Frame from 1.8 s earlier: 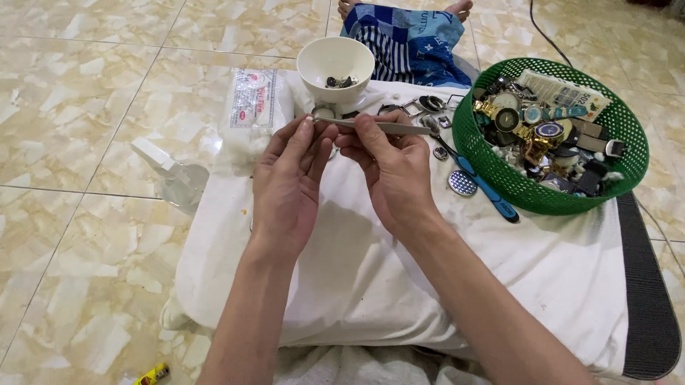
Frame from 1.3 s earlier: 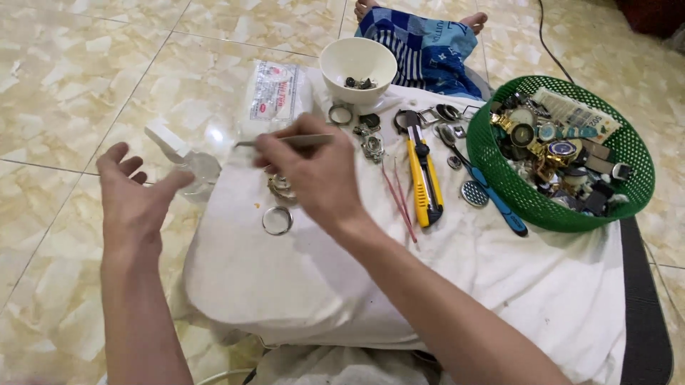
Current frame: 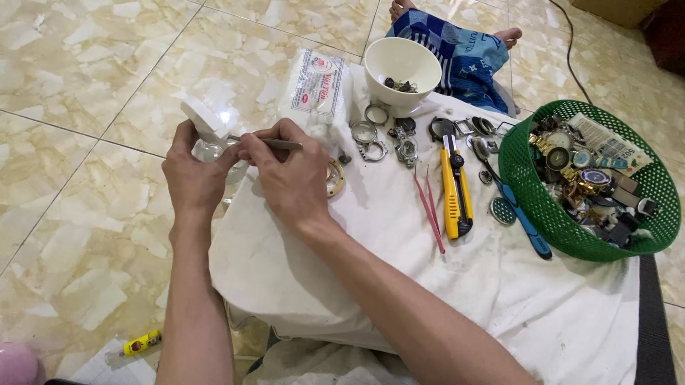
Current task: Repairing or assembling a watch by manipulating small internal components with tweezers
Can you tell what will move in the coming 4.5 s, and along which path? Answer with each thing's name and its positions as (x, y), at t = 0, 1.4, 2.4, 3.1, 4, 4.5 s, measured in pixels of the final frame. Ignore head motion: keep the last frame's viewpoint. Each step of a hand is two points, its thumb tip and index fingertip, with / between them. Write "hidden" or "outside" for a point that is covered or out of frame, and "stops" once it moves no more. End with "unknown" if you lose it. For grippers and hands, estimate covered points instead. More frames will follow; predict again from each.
silver metal tweezers: (268, 142) (436, 155) (504, 148) (505, 160) (517, 185) (507, 187)
small silver watch case: (407, 152) (407, 152) (407, 152) (414, 139) (459, 166) (455, 163)
pink tweezers: (429, 209) (429, 209) (403, 179) (444, 221) stops
left hand: (246, 148)/(208, 123) (270, 123)/(268, 84) (403, 170)/(382, 164) (418, 156)/(406, 119) (469, 183)/(458, 146) (462, 183)/(457, 148)
right hand: (247, 138)/(250, 145) (419, 149)/(421, 152) (482, 132)/(485, 145) (485, 150)/(488, 159) (495, 173)/(499, 181) (486, 177)/(489, 183)

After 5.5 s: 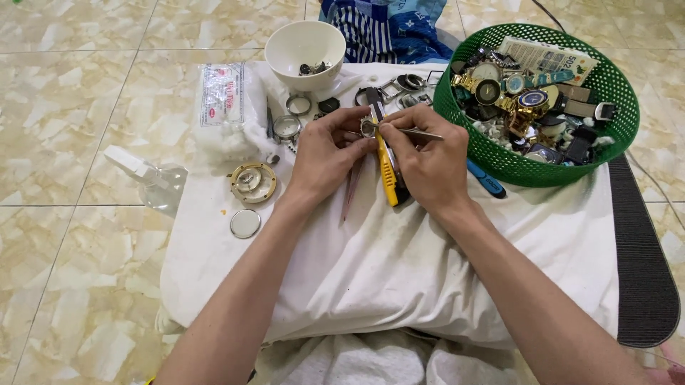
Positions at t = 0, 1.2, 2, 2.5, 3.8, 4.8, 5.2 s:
silver metal tweezers: (411, 132) (417, 130) (417, 122) stops
left hand: (380, 145)/(370, 110) (383, 149)/(370, 111) (383, 148)/(373, 111) (382, 148)/(372, 110) (368, 148)/(372, 108) (362, 131)/(370, 105) (370, 140)/(368, 103)
right hand: (387, 126)/(389, 134) (381, 131)/(390, 133) (395, 124)/(398, 126) (394, 134)/(398, 133) (387, 127)/(394, 129) (398, 123)/(405, 127) (395, 120)/(404, 122)

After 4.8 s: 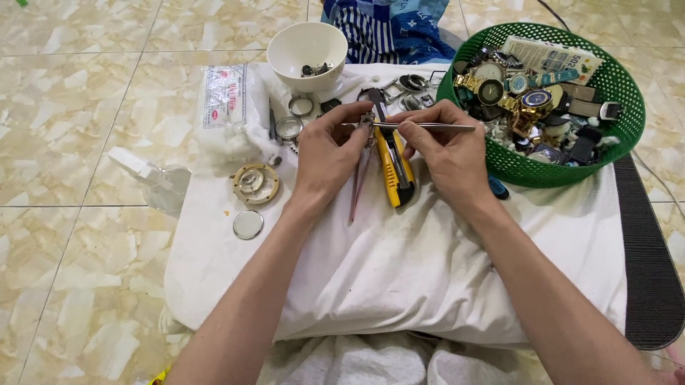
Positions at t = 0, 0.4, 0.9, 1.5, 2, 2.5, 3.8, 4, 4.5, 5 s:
left hand: (364, 131)/(371, 105) (372, 141)/(370, 104) (384, 146)/(372, 104) (380, 144)/(371, 101) (384, 143)/(371, 100) (377, 140)/(361, 98) (381, 134)/(360, 116) (381, 135)/(366, 114) (381, 139)/(368, 125) (377, 134)/(369, 129)

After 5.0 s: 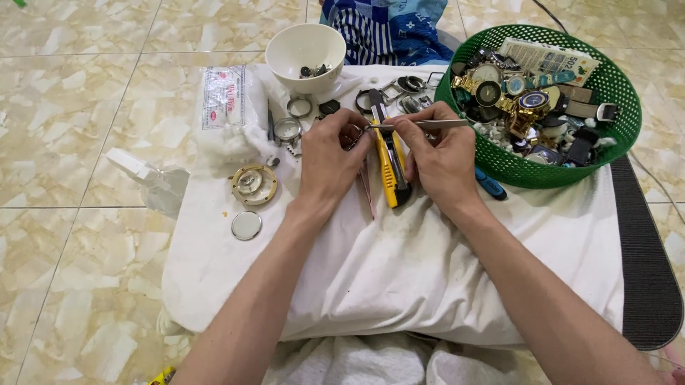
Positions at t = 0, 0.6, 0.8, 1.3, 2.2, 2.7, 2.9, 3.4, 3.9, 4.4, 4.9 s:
left hand: (376, 135)/(368, 130) (371, 136)/(361, 120) (367, 134)/(350, 118) (368, 130)/(352, 121) (372, 130)/(370, 110) stops

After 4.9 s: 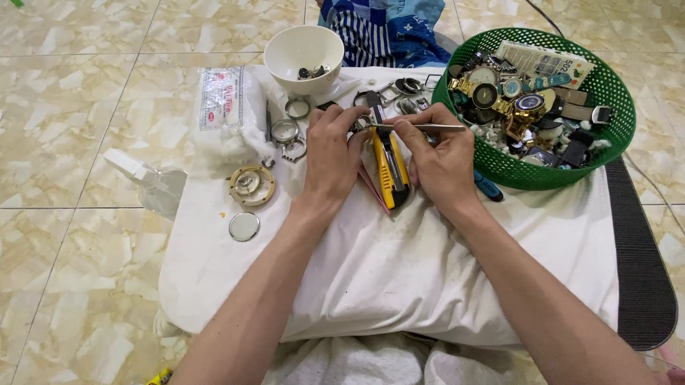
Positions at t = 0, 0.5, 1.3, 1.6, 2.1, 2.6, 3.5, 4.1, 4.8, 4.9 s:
silver metal tweezers: (420, 127) (417, 121) (417, 120) (422, 123) (421, 124) (425, 127) (435, 122) stops
left hand: (371, 129)/(369, 110) (375, 132)/(373, 114) (378, 133)/(376, 114) (378, 134)/(376, 114) (379, 131)/(375, 112) (378, 129)/(370, 109) (384, 128)/(382, 109) (383, 120)/(378, 116) (381, 115)/(377, 116) (380, 115)/(377, 117)
right hand: (401, 122)/(403, 127) (397, 117)/(399, 123) (390, 113)/(394, 119) (395, 121)/(402, 126) (390, 119)/(396, 125) (405, 121)/(412, 129) (416, 109)/(415, 116) (427, 102)/(421, 118) (411, 108)/(412, 115) (410, 111)/(412, 118)

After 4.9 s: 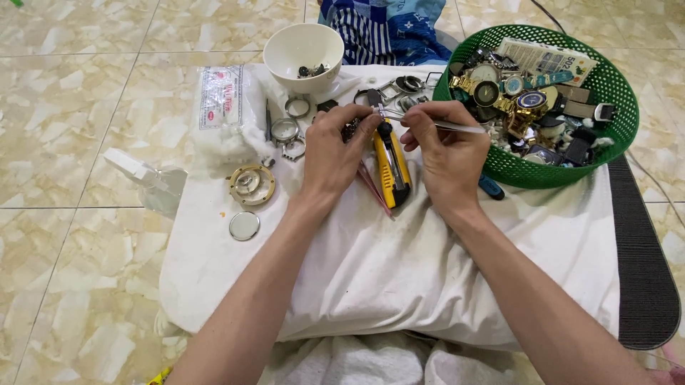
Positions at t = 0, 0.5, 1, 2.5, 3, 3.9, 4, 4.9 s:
left hand: (378, 113)/(376, 114) (380, 115)/(378, 112) (378, 120)/(379, 108) (380, 129)/(378, 120) (371, 125)/(368, 122) (365, 126)/(366, 121) (367, 126)/(366, 121) (367, 131)/(367, 106)
right hand: (408, 108)/(410, 115) (408, 109)/(408, 120) (415, 107)/(414, 123) (408, 108)/(410, 126) (403, 112)/(409, 118) (393, 122)/(401, 120) stops

